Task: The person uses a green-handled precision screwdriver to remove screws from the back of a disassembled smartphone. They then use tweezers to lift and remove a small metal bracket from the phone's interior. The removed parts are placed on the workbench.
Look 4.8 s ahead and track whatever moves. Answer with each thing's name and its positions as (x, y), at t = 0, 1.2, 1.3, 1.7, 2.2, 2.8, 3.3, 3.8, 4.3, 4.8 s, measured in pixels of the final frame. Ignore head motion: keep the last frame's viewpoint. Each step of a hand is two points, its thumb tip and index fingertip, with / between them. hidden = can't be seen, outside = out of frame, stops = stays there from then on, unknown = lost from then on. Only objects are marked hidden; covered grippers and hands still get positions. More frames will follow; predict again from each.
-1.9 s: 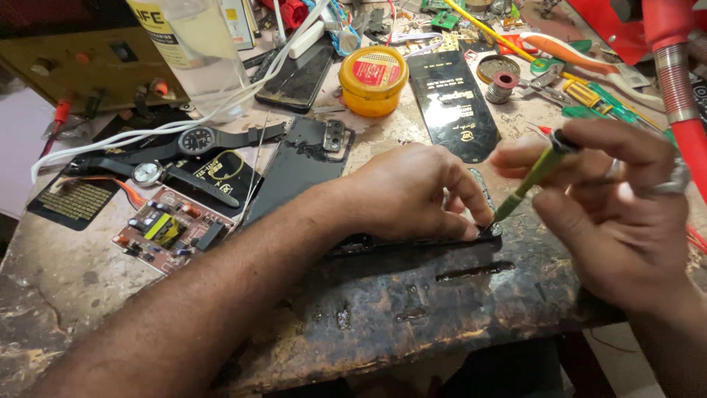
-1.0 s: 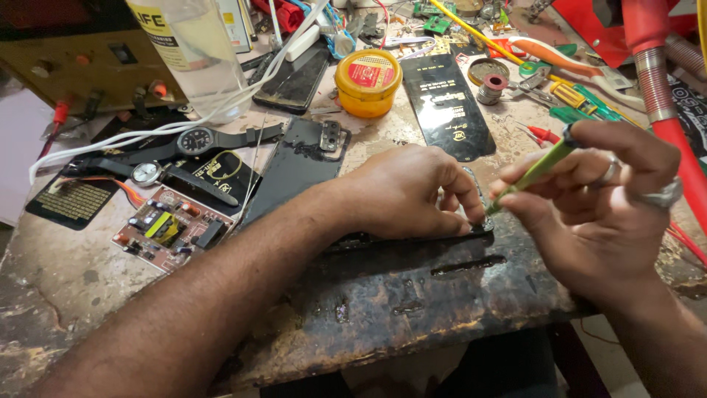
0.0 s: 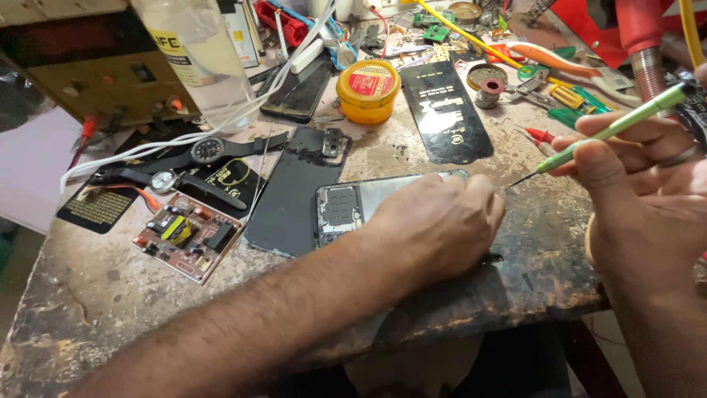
green precision screwdriver: (597, 137) (580, 143) (580, 143) (579, 144) (573, 149) (585, 142) (542, 165) (528, 175) (546, 173) (561, 171)
left hand: (490, 216)/(476, 208) (397, 139)/(390, 136) (397, 138)/(392, 138) (393, 149)/(391, 139) (424, 149)/(420, 145) (472, 220)/(469, 215) (454, 240)/(457, 235) (395, 128)/(379, 130) (332, 190)/(337, 175) (348, 243)/(355, 228)
right hand: (587, 139)/(601, 128) (558, 152)/(650, 96) (561, 152)/(652, 94) (568, 151)/(652, 96) (556, 152)/(636, 101) (580, 149)/(655, 108) (538, 166)/(574, 135) (519, 174)/(534, 156) (440, 261)/(440, 191) (452, 246)/(465, 192)

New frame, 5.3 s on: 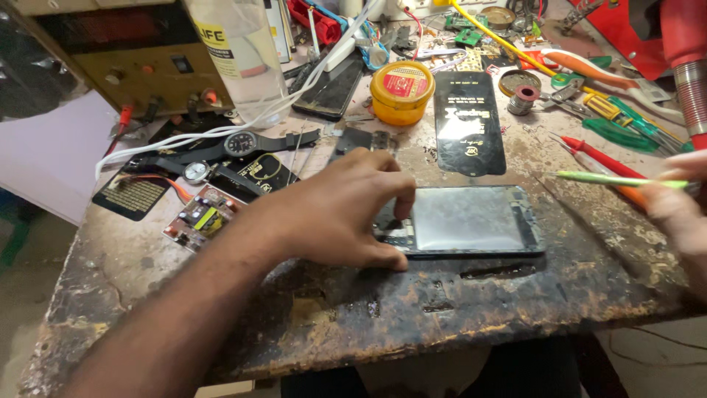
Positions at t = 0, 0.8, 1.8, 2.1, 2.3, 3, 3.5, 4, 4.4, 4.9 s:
green precision screwdriver: (613, 180) hidden (525, 176) (515, 181) (507, 184) (489, 183) (476, 203) (515, 179) (550, 142) (586, 125)
disassembled smartphone: (458, 221) (498, 212) (499, 205) (494, 207) (494, 207) (492, 207) (491, 211) (490, 207) (539, 218) (539, 218)
dark grey phone back cover: (351, 144) (385, 214) (350, 166) stops
small camera lens bracket: (381, 142) (406, 147) (373, 138) stops
left hand: (408, 273)/(402, 218) (404, 211)/(391, 169) (446, 269)/(438, 215) (440, 260)/(437, 211) (439, 261)/(439, 212) (443, 265)/(461, 226) (441, 263)/(465, 223) (449, 257)/(459, 231) (457, 229)/(454, 230) (503, 228)/(489, 230)
right hand: (631, 193)/(635, 183) (459, 164)/(457, 132) (523, 162)/(563, 122) (515, 169)/(559, 127) (511, 170)/(556, 130) (491, 218)/(530, 150) (484, 254)/(506, 187) (500, 198)/(544, 129) (527, 158)/(609, 91) (554, 143)/(649, 78)

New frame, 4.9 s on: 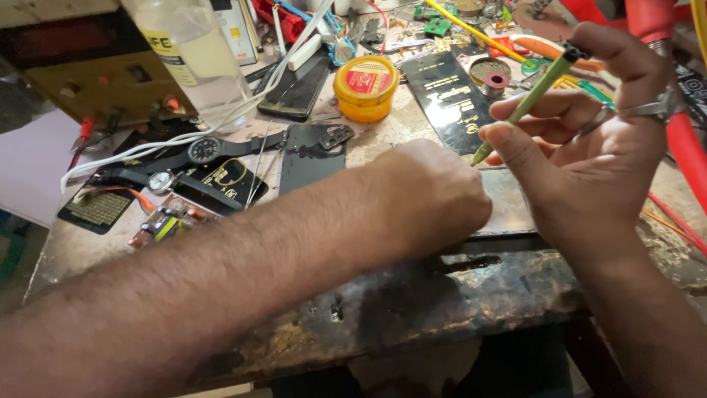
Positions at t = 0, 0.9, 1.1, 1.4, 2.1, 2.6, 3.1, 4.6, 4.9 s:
green precision screwdriver: (521, 111) (481, 129) (482, 130) (479, 136) (478, 139) (482, 136) (380, 155) (377, 166) (460, 126)
disassembled smartphone: (497, 205) (497, 205) (497, 205) (497, 205) (497, 205) (497, 205) (423, 202) (422, 204) (432, 203)
left hand: (454, 219)/(442, 222) (403, 235)/(411, 223) (410, 237)/(418, 226) (412, 227)/(397, 216) (390, 145)/(387, 142) (378, 158)/(379, 152) (361, 222)/(362, 200) (363, 209)/(359, 202) (347, 189)/(353, 184)
right hand: (494, 130)/(576, 59) (467, 140)/(515, 73) (470, 135)/(512, 78) (470, 136)/(508, 80) (470, 138)/(507, 82) (471, 130)/(512, 74) (379, 168)/(401, 91) (376, 193)/(396, 113) (464, 168)/(466, 91)

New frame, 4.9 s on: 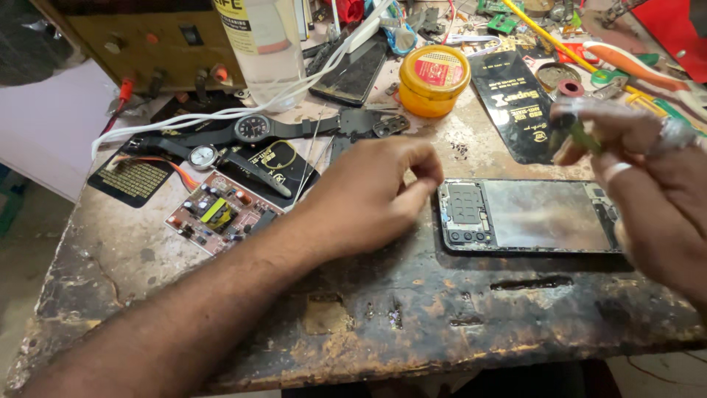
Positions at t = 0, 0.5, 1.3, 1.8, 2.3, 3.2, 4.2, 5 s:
green precision screwdriver: (582, 136) (633, 231) (686, 137) (687, 141) (673, 197) (645, 307) outside (665, 163)
disassembled smartphone: (530, 217) (542, 215) (547, 182) (546, 189) (595, 161) (529, 233) (536, 234) (530, 220)
left hand: (428, 190)/(432, 185) (420, 212)/(444, 193) (398, 186)/(404, 175) (403, 185)/(410, 177) (434, 209)/(437, 191) (425, 217)/(428, 213) (436, 187)/(414, 188) (471, 249)/(450, 163)
right hand: (578, 184)/(598, 98) (609, 245)/(606, 210) (604, 143)/(589, 164) (619, 145)/(600, 161) (674, 138)/(645, 147) (588, 307)/(578, 266) (687, 184)/(684, 165) (573, 263)/(567, 205)

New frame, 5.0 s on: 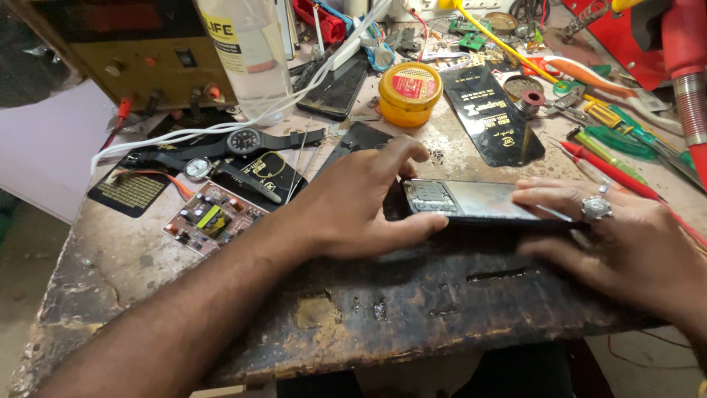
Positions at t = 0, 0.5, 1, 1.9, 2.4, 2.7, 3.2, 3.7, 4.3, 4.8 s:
disassembled smartphone: (492, 203) (486, 141) (470, 152) (503, 144) (433, 115) (402, 121) (377, 142) (446, 168) (481, 198) (447, 213)
metal tweezers: (298, 166) (298, 166) (298, 166) (298, 166) (298, 166) (298, 166) (298, 166) (298, 166) (314, 150) (325, 139)
left hand: (440, 229)/(421, 157) (462, 151)/(400, 100) (495, 144)/(453, 103) (452, 157)/(457, 135) (442, 95)/(369, 65) (421, 85)/(371, 68) (375, 89)/(419, 100) (428, 118)/(419, 106) (368, 129)/(336, 129) (298, 160)/(296, 138)
right hand: (534, 243)/(525, 191) (511, 187)/(513, 171) (478, 234)/(479, 180) (522, 163)/(566, 89) (467, 175)/(481, 154) (460, 198)/(449, 153) (468, 225)/(465, 207) (575, 198)/(569, 160) (513, 188)/(499, 160) (454, 187)/(440, 169)

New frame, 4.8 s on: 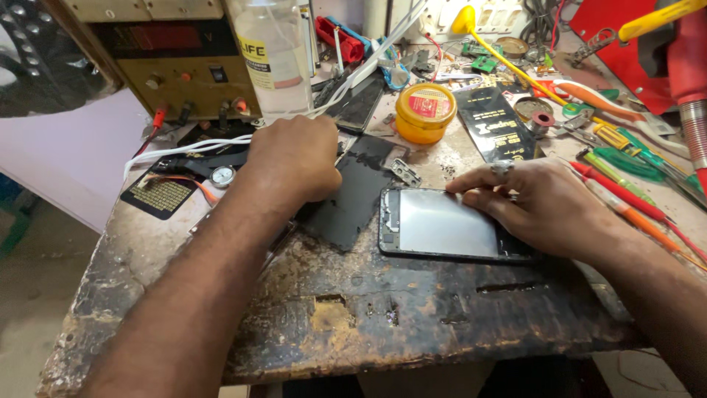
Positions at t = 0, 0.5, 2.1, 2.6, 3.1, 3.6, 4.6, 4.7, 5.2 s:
disassembled smartphone: (458, 226) (461, 235) (483, 236) (485, 234) (489, 233) (487, 232) (470, 227) stops
metal tweezers: (344, 151) (340, 156) hidden hidden hidden hidden (645, 193) (644, 194) (630, 212)
left hand: (316, 171)/(315, 150) (304, 169)/(305, 130) (498, 283)/(497, 185) (499, 280)/(501, 190) (501, 277)/(499, 187) (510, 280)/(502, 189) (500, 271)/(503, 201) (499, 271)/(501, 201) (497, 272)/(496, 204)
right hand: (465, 201)/(452, 183) (470, 212)/(461, 194) (637, 143)/(633, 139) (618, 134)/(612, 132) (613, 124)/(605, 124) (687, 215)/(663, 211) (621, 192)/(639, 183) (624, 193)/(643, 186) (567, 221)/(610, 205)

